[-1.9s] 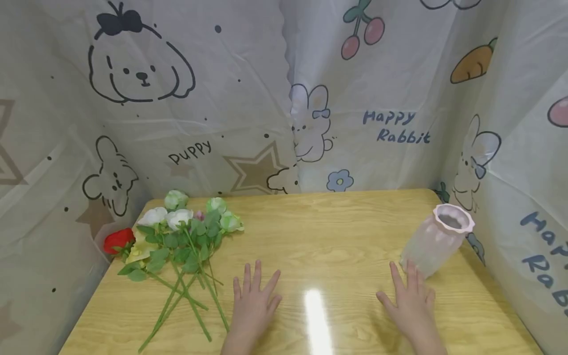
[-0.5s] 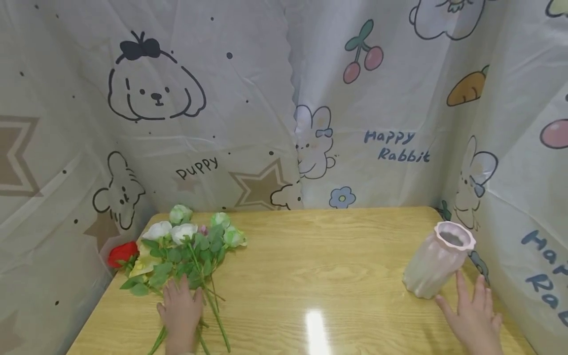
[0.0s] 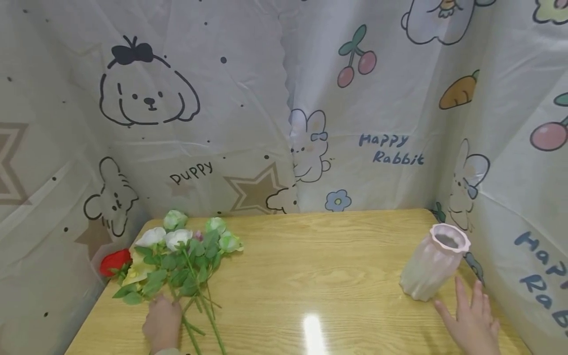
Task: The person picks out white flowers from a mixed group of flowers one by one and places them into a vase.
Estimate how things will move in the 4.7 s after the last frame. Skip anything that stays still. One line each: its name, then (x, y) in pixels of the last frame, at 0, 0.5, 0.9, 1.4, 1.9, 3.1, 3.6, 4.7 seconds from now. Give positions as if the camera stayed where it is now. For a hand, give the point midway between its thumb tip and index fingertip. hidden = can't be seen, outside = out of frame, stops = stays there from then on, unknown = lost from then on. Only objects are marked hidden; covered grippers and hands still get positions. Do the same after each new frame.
pink ribbed vase: (433, 262) (433, 262) (433, 262) (433, 262) (433, 263) (432, 264) (425, 267) (390, 267)
white rose with broad leaves: (162, 262) (162, 262) (161, 263) (162, 263) (162, 263) (161, 260) (167, 243) (261, 159)
left hand: (168, 295) (165, 304) (173, 297) (179, 297) (179, 298) (175, 296) (177, 274) (258, 209)
right hand: (437, 282) (440, 261) (436, 254) (435, 252) (430, 250) (430, 255) (423, 258) (387, 258)

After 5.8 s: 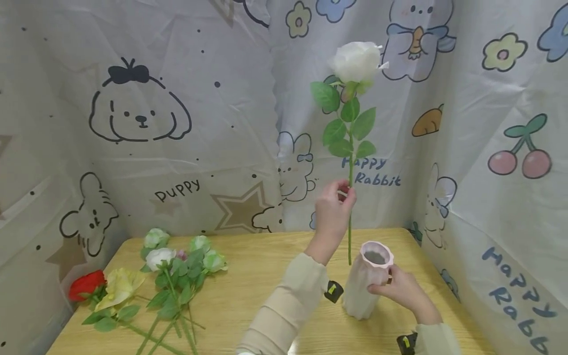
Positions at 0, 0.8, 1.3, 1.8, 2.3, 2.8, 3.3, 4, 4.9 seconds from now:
white rose with broad leaves: (351, 133) (391, 122) (411, 171) (411, 195) (397, 215) (412, 213) stops
left hand: (344, 188) (375, 184) (384, 225) (374, 242) (363, 247) (352, 244) (324, 242) (295, 247) (261, 249)

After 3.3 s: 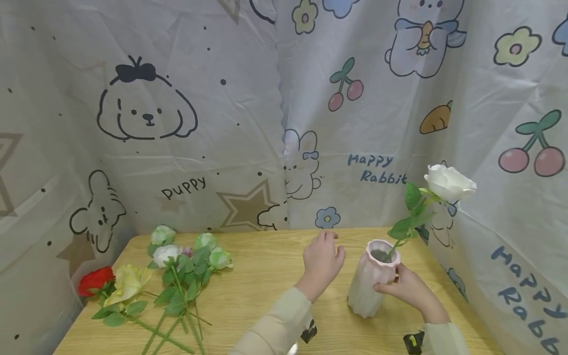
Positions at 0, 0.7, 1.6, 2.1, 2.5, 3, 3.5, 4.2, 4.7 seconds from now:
left hand: (331, 240) (301, 246) (267, 247) (249, 251) (235, 256) (209, 269) (184, 276) (181, 303) (184, 312)

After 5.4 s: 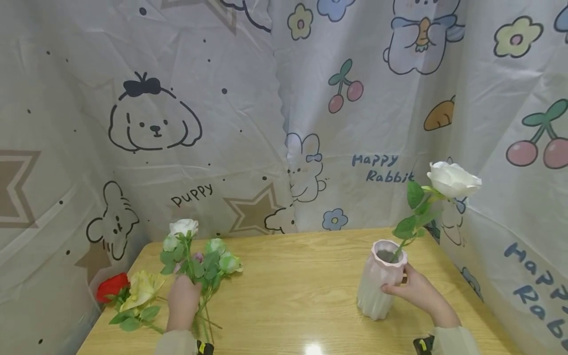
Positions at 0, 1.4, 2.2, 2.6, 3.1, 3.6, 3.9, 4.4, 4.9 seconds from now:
white rose with small leaves: (190, 262) (242, 219) (272, 200) (280, 192) (294, 183) (312, 176) (329, 171) (348, 156) (365, 166)
left hand: (193, 281) (242, 236) (271, 219) (279, 212) (294, 206) (309, 202) (324, 198) (344, 189) (360, 196)

